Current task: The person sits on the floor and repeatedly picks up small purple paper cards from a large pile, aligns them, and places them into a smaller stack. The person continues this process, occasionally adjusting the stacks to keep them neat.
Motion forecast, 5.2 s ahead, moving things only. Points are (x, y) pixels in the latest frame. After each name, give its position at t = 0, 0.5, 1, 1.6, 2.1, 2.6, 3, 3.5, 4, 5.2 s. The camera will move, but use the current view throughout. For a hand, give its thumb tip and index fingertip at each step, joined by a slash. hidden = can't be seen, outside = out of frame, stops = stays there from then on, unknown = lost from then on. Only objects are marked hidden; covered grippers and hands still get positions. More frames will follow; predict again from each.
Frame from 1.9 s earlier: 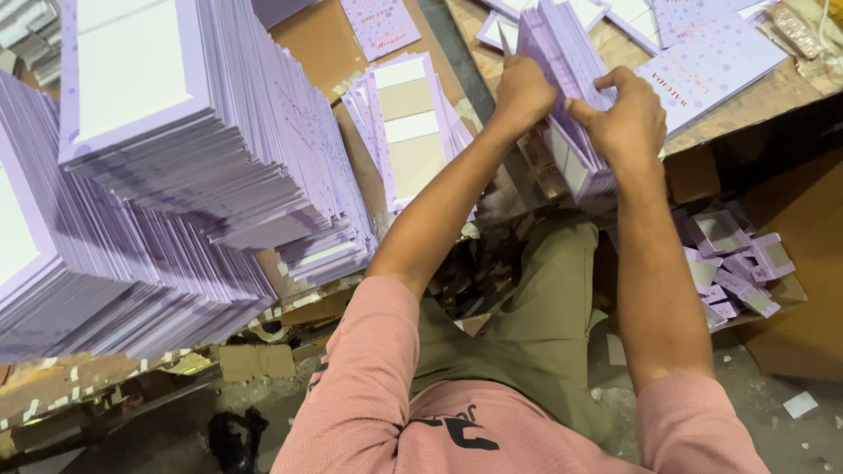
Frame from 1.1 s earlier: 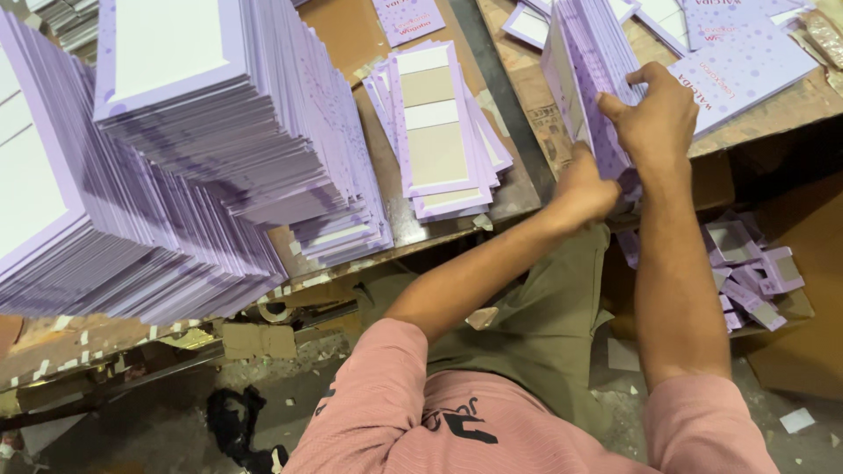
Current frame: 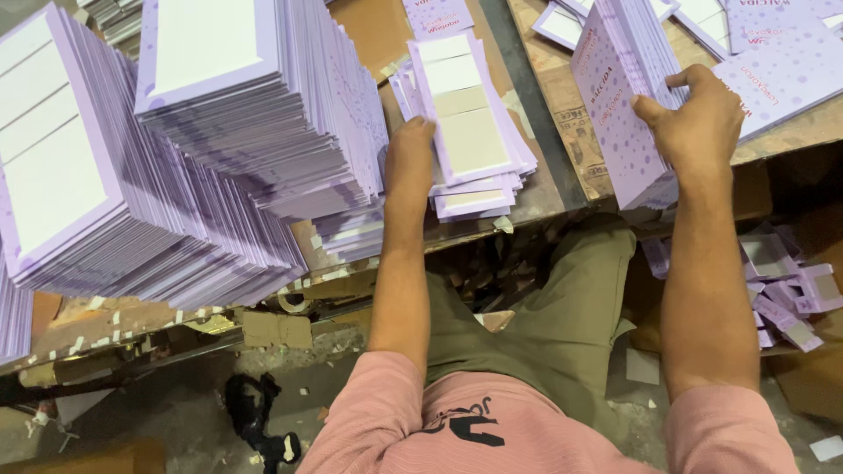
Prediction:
bundle of purple cards: (637, 99) (640, 100) (636, 102) (634, 107) (641, 107) (635, 109) (636, 112) (646, 106) (647, 104) (647, 115)
purple card with white and beige panels: (619, 105) (628, 108) (622, 108) (617, 114) (623, 112) (621, 114) (622, 115) (578, 132) (626, 109) hidden
left hand: (430, 128)/(428, 127) (622, 79)/(603, 70) (629, 77)/(619, 84) (627, 92)/(620, 97) (633, 97)/(628, 102) (635, 91)/(628, 103) (637, 84)/(625, 99) (595, 108)/(564, 87) (676, 122)/(618, 98) (597, 159)/(584, 153)
right hand: (637, 105)/(672, 88) (634, 103)/(676, 83) (633, 106)/(670, 92) (644, 111)/(680, 95) (647, 104)/(679, 92) (638, 112)/(676, 101) (636, 113)/(674, 101) (642, 114)/(680, 103) (672, 105)/(692, 103) (678, 112)/(706, 108)

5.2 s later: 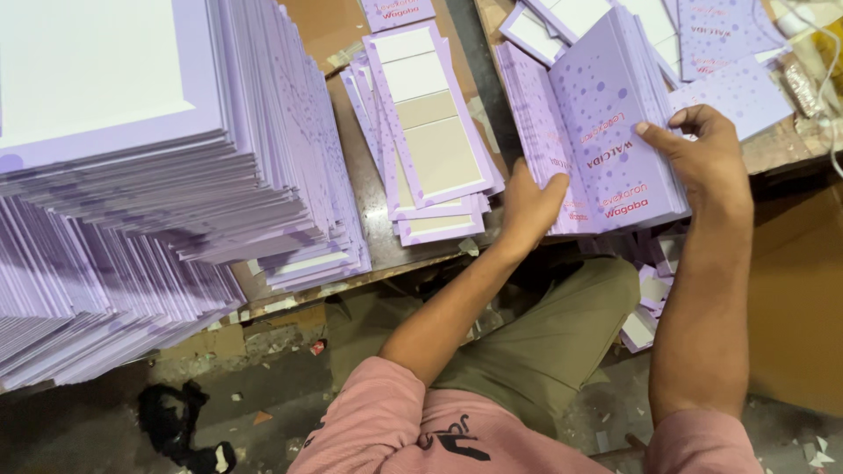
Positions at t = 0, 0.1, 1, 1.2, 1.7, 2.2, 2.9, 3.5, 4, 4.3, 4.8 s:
bundle of purple cards: (613, 129) (609, 128) (613, 123) (609, 121) (619, 116) (618, 66) (615, 124) (604, 121) stops
purple card with white and beige panels: hidden hidden (589, 126) (584, 125) (555, 139) (591, 161) (386, 57) (399, 71) (411, 117) (443, 121) (443, 121)
left hand: (561, 174)/(547, 164) (555, 173)/(542, 161) (623, 145)/(581, 121) (623, 129)/(579, 122) (565, 144)/(547, 119) (519, 139)/(550, 117) (356, 60)/(293, 4) (367, 96)/(329, 47) (388, 130)/(348, 94) (514, 146)/(499, 107) (609, 147)/(568, 100)
right hand: (642, 128)/(669, 126) (646, 120)/(670, 121) (626, 124)/(649, 116) (622, 129)/(644, 114) (620, 127)/(655, 106) (631, 130)/(646, 112) (625, 124)/(663, 99) (618, 132)/(656, 109) (620, 125)/(659, 103) (621, 124)/(654, 103) (610, 125)/(638, 110)

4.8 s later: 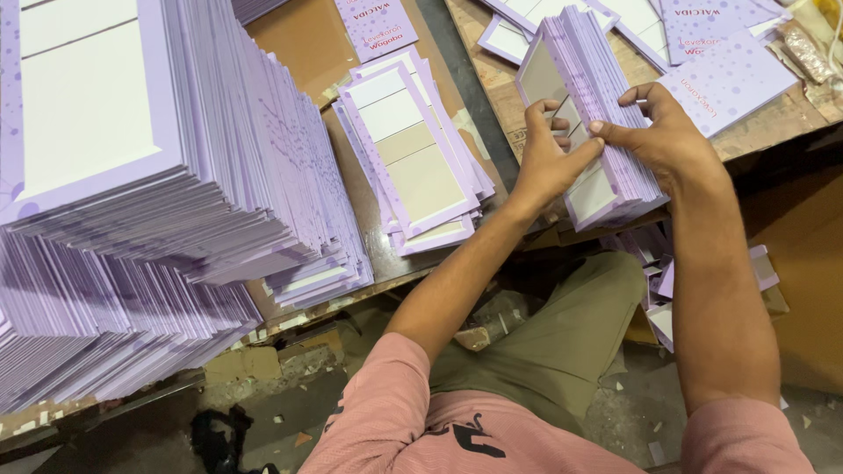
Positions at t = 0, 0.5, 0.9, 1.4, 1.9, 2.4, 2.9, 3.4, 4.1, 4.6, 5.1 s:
purple card with white and beige panels: (569, 125) (567, 120) (534, 146) (375, 112) (396, 143) stops
purple card with white and beige panels: hidden hidden (570, 127) (572, 131) (568, 125) (563, 127) (565, 133) (568, 128) (564, 134) (566, 136) (538, 142)
left hand: (599, 145)/(553, 105) (561, 145)/(585, 111) (533, 146)/(551, 139) (380, 120)/(335, 72) (529, 117)/(558, 93) (558, 127)/(572, 105) (568, 132)/(578, 112) (561, 141)/(564, 130) (571, 127)/(581, 102) (567, 143)/(579, 111) (535, 172)/(554, 139)
right hand: (595, 125)/(624, 106) (596, 120)/(624, 101) (595, 126)/(622, 106) (591, 127)/(618, 106) (584, 121)/(608, 103) (582, 125)/(605, 105) (581, 129)/(607, 104) (586, 121)/(613, 100) (586, 124)/(610, 101) (587, 127)/(612, 103) (598, 125)/(625, 103)

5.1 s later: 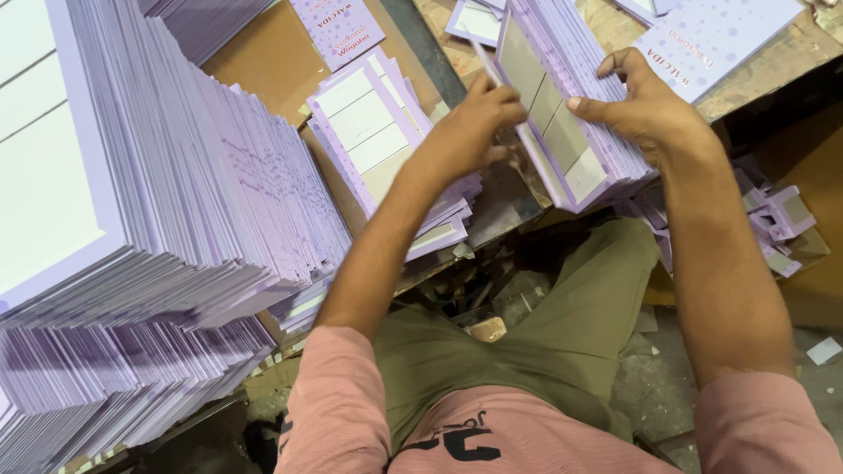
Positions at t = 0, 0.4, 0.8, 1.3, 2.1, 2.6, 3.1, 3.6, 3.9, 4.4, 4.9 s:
bundle of purple cards: (577, 100) (575, 98) (569, 98) (565, 103) (567, 101) (573, 101) (601, 143) (577, 110) (565, 103) (573, 101) (581, 102)
purple card with white and beige panels: (519, 125) (506, 136) (504, 135) (373, 155) (368, 156) (368, 156) (368, 156) (368, 156) (368, 156) hidden hidden
purple card with mostly beige panels: (553, 108) (551, 104) (547, 103) (542, 111) (538, 109) (501, 99) (499, 111) (470, 65) (397, 118) (382, 154) (382, 154)
purple card with white and beige panels: hidden hidden hidden hidden hidden (555, 109) (560, 122) (565, 135) (548, 111) (555, 106) (561, 111)
left hand: (515, 160)/(529, 123) (474, 154)/(496, 122) (516, 129)/(506, 122) (361, 154)/(325, 102) (544, 78)/(540, 90) (493, 79)/(480, 53) (537, 100)/(519, 48) (493, 109)/(494, 94) (384, 165)/(382, 141) (427, 169)/(422, 139) (578, 96)/(532, 74)
right hand: (574, 102)/(602, 72) (571, 101)/(599, 69) (563, 96)/(594, 66) (562, 102)/(591, 74) (556, 110)/(588, 76) (565, 109)/(593, 77) (576, 112)/(595, 77) (577, 118)/(598, 79) (570, 113)/(603, 80) (581, 98)/(606, 73) (595, 104)/(608, 85)

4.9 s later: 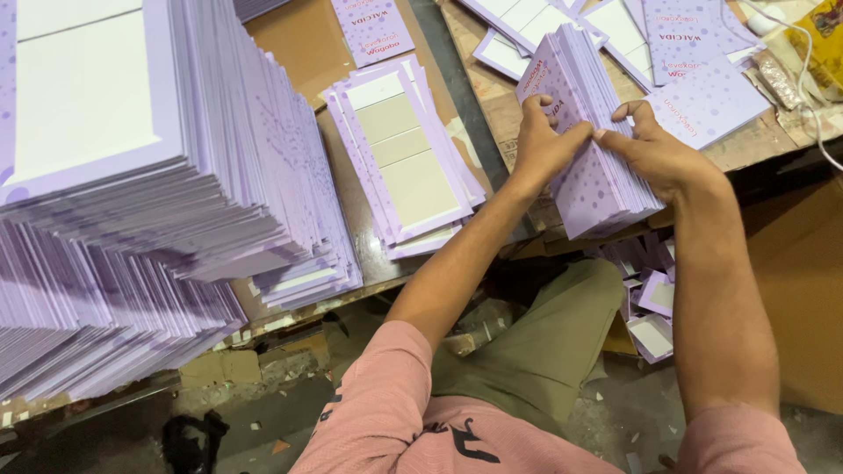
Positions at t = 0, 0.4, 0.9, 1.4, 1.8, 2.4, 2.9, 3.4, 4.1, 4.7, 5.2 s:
bundle of purple cards: (589, 132) (590, 126) (578, 129) (597, 171) (581, 332) (544, 363) (554, 351) (552, 350) (556, 347) (557, 351) (563, 353)
purple card with white and beige panels: (569, 137) (569, 131) (559, 133) (589, 172) (582, 344) (546, 366) (558, 351) (556, 349) (525, 329) (506, 313) (501, 293)
left hand: (586, 126)/(545, 101) (580, 107)/(534, 86) (553, 131)/(517, 116) (585, 169)/(561, 139) (577, 369)/(557, 267) (549, 357)/(532, 313) (545, 350)/(519, 312) (541, 346)/(524, 313) (534, 334)/(521, 318) (477, 293)/(520, 305) (460, 274)/(474, 242)
right hand: (604, 133)/(615, 120) (597, 135)/(621, 111) (583, 136)/(618, 101) (617, 216)/(623, 176) (578, 342)/(623, 301) (560, 353)/(590, 337) (564, 355)/(593, 353) (572, 352)/(587, 360) (513, 368)/(564, 333) (511, 377)/(578, 336) (504, 373)/(575, 336)

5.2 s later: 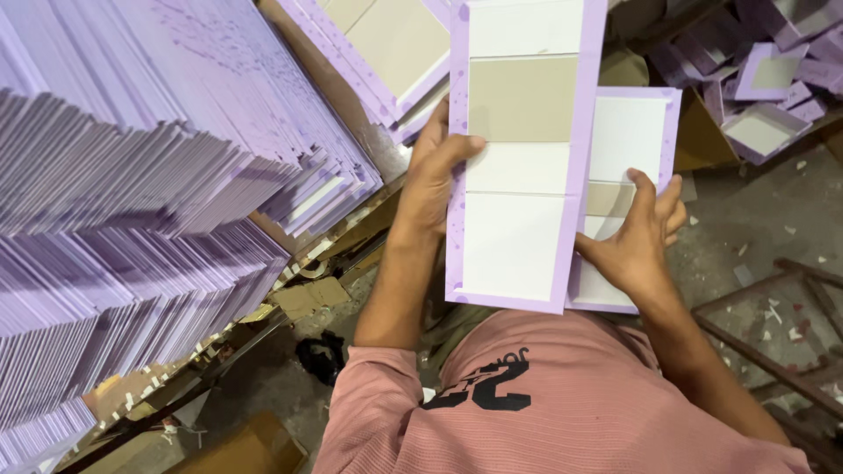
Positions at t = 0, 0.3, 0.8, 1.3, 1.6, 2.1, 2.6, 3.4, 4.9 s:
bundle of purple cards: (627, 198) (616, 201) (617, 210) (603, 198) (608, 199) (606, 200) (608, 199) (602, 183) (621, 188)
purple card with white and beige panels: (520, 142) (425, 54) (389, 17) (367, 7) stops
purple card with white panels and beige strip: (627, 198) (616, 201) (617, 210) (593, 194) (600, 198) (595, 201) (599, 205) (595, 205) (552, 179)
left hand: (469, 140)/(479, 100) (392, 55)/(340, 19) outside (586, 174)/(572, 146) (571, 180)/(557, 158) (567, 179)/(555, 165) (569, 180)/(557, 180) (555, 195)/(555, 198) (544, 253)/(532, 196)
right hand: (563, 241)/(639, 174) (563, 230)/(637, 175) (569, 234)/(642, 183) (588, 218)/(644, 172) (599, 208)/(664, 175) (602, 195)/(669, 177) (608, 185)/(663, 179) (575, 252)/(589, 214) (587, 232)/(582, 238)

